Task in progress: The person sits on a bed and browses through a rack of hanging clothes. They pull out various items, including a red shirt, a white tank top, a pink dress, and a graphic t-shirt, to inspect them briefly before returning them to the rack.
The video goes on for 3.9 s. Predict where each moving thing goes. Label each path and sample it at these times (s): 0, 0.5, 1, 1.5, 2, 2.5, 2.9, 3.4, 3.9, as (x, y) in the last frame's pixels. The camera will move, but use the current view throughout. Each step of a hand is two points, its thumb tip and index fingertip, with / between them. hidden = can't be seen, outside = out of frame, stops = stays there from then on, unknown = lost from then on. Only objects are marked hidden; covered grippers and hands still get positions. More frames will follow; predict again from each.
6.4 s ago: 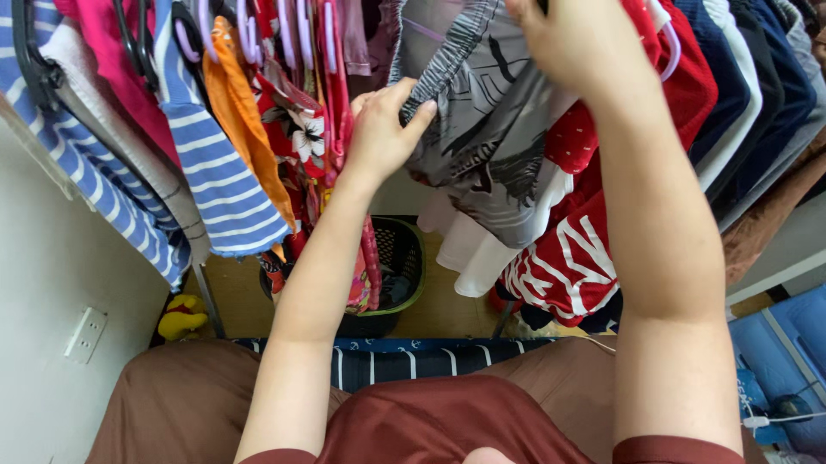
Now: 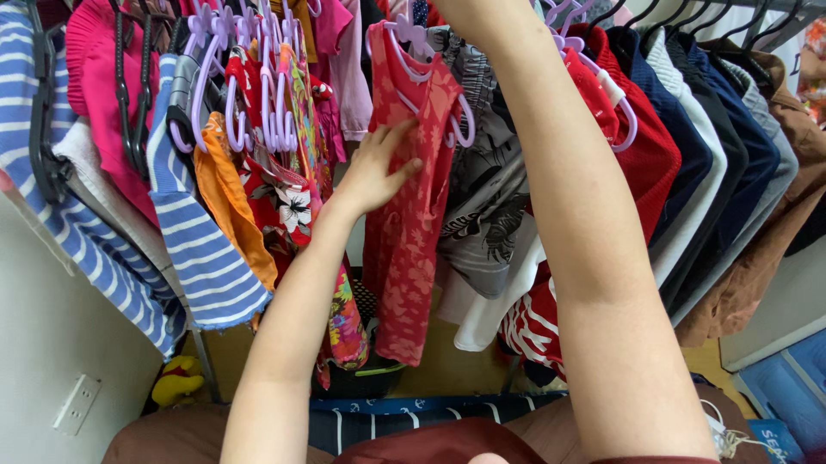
pink hibiscus-print dress on hanger: (410, 193) (407, 207) (405, 214) (406, 243) (414, 241) (427, 243) (400, 254) (411, 250) (400, 242)
left hand: (417, 163)/(408, 120) (369, 248)/(356, 239) (387, 330)/(408, 338) (408, 361)/(409, 355) (382, 337)/(391, 343) (401, 324)/(414, 324) (371, 344)/(373, 340) (364, 365)/(381, 359) (342, 340)/(358, 323)

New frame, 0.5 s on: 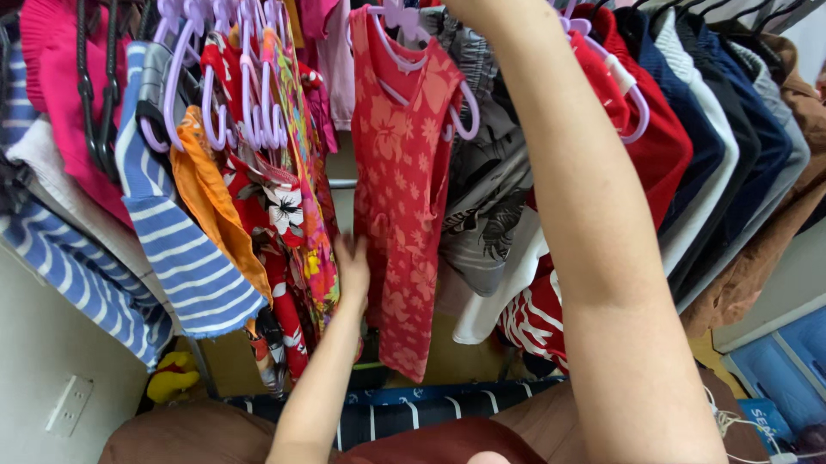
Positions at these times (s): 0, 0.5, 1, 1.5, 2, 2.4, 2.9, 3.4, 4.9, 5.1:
pink hibiscus-print dress on hanger: (401, 196) (398, 202) (400, 232) (408, 230) (421, 232) (394, 243) (405, 240) (394, 233) (406, 247) (404, 250)
left hand: (363, 239)/(349, 230) (381, 322)/(403, 329) (402, 352)/(403, 345) (376, 329)/(385, 333) (395, 315)/(408, 315) (365, 336)/(366, 331) (358, 358)/(375, 351) (335, 333)/(351, 316) (320, 354)/(337, 332) (314, 370)/(327, 351)

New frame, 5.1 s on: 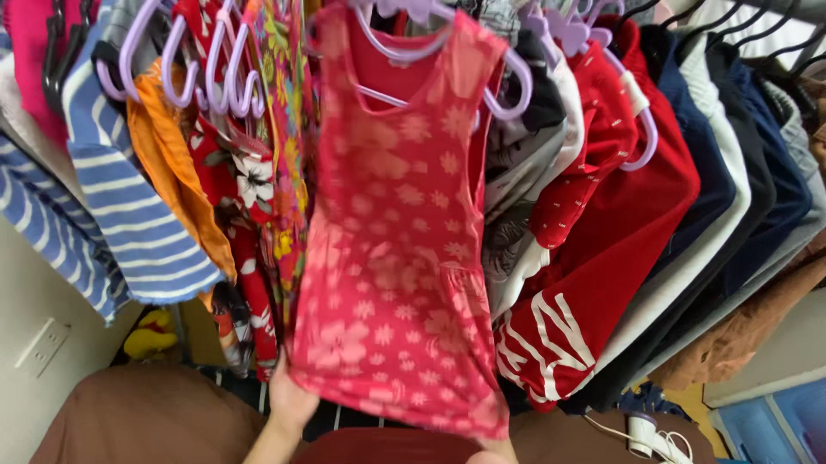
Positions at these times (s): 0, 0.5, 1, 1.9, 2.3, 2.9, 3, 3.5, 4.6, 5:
pink hibiscus-print dress on hanger: (398, 238) (403, 249) (397, 253) (402, 226) (404, 232) (407, 244) (405, 240) (410, 220) (404, 201) (401, 190)
left hand: (285, 344)/(302, 327) (276, 378)/(304, 360) (265, 376)/(283, 356) (275, 376)/(294, 355) (264, 393)/(281, 365) (267, 396)/(280, 362) (266, 396)/(281, 365) (306, 382)/(317, 376) (395, 82)/(377, 33) outside
right hand: (500, 370)/(471, 354) (522, 390)/(492, 372) (505, 393)/(473, 378) (479, 397)/(467, 374) (513, 448)/(494, 416) outside/(481, 432) outside/(478, 432) (463, 446)/(469, 430) (487, 124)/(485, 81) (517, 103)/(523, 42)

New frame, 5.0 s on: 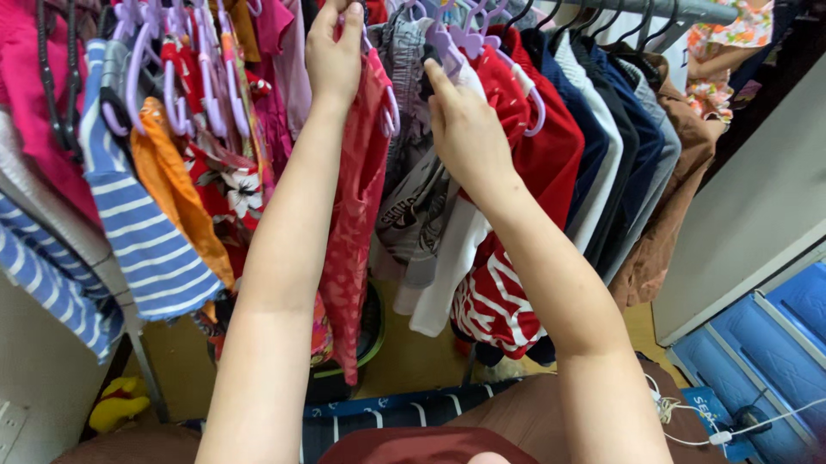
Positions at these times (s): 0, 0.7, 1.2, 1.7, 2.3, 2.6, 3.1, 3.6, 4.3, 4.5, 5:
pink hibiscus-print dress on hanger: (359, 200) (387, 201) (383, 209) (378, 211) (364, 186) stops
multicolored floral dress on hanger: (262, 180) (262, 180) (262, 180) (262, 180) (262, 180) (276, 236) (311, 247) (315, 250) (323, 247) (312, 250) (330, 256)
left hand: (353, 5)/outside (391, 4)/(389, 5) (389, 12)/(389, 14) (382, 18)/(380, 27) (305, 327)/(282, 298) (311, 341)/(280, 317) (314, 346)/(302, 327) (310, 325)/(329, 323) (295, 360)/(306, 347) (329, 371)/(341, 358) (328, 386)/(341, 371)
right hand: (437, 103)/(431, 59) (455, 109)/(450, 62) (455, 113)/(445, 63) (452, 113)/(446, 62) (319, 315)/(326, 265) (300, 343)/(313, 301) (356, 332)/(353, 329) (381, 331)/(372, 335) (401, 319)/(382, 313) (396, 334)/(369, 322) (419, 348)/(411, 331)

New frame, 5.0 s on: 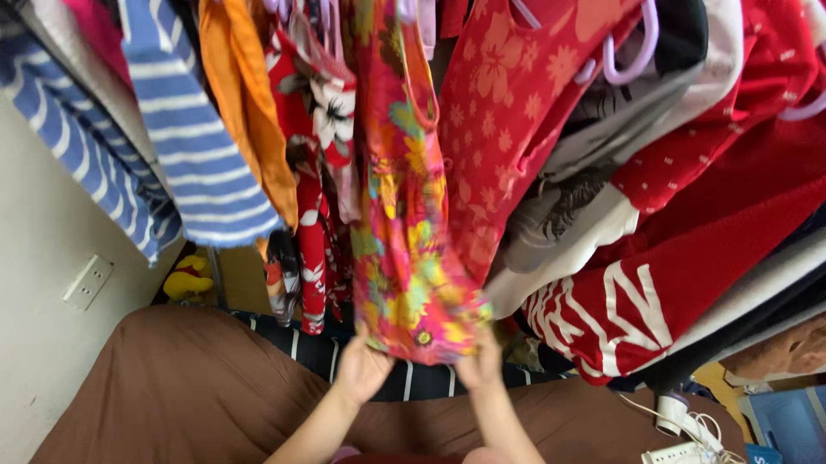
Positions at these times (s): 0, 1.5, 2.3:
multicolored floral dress on hanger: (407, 193) (434, 252) (418, 246)
left hand: (367, 327)/(383, 316) (277, 365)/(306, 331) (278, 378)/(303, 355)
right hand: (473, 325)/(468, 303) (599, 407)/(566, 361) (563, 407)/(549, 359)

